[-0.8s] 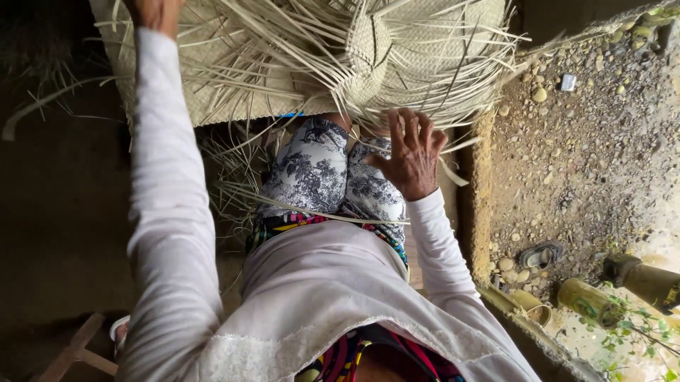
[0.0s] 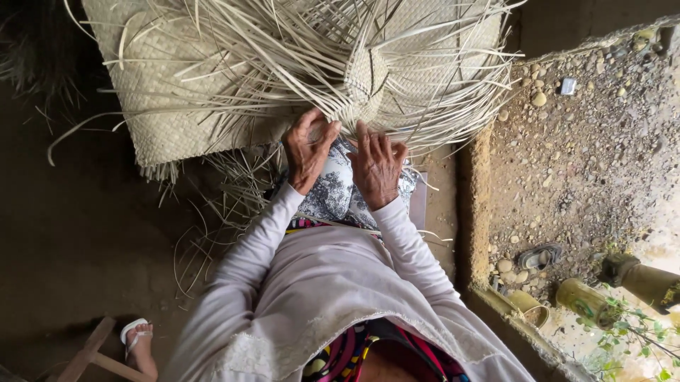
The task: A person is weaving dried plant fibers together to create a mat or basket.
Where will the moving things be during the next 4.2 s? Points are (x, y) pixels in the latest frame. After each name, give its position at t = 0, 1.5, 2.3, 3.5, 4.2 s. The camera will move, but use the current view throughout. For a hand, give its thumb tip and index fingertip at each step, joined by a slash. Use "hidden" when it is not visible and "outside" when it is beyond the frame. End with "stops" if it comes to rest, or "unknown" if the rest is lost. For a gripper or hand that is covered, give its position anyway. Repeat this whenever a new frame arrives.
unfinished straw weaving with long loose fibers: (363, 81) (364, 84) (366, 73) (353, 72) (350, 66)
single dried fiber strip: (356, 228) (424, 211) (384, 19) (370, 92) (389, 88)
left hand: (337, 126)/(322, 111) (311, 119)/(341, 110) (348, 119)/(326, 111) (328, 99)/(328, 85) (330, 100)/(331, 97)
right hand: (350, 152)/(361, 124) (477, 194)/(480, 194) (365, 94)/(359, 86) (342, 92)/(339, 96) (344, 84)/(341, 88)

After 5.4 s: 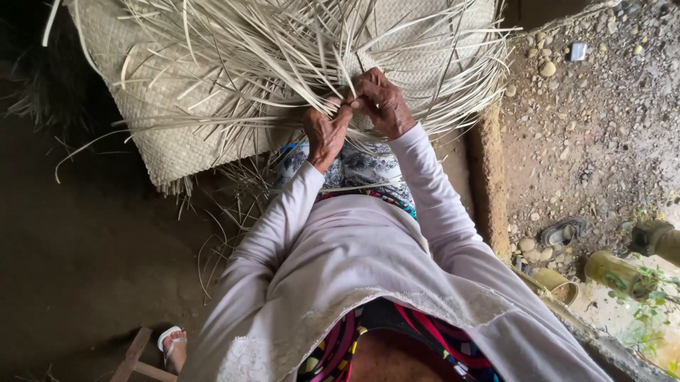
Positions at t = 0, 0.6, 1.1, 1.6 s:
left hand: (336, 114)/(338, 114) (335, 112)/(327, 108) (353, 168)/(348, 169) (339, 105)/(323, 119)
right hand: (347, 100)/(352, 99) (292, 182)/(283, 174) (366, 118)/(367, 107) (371, 121)/(369, 109)

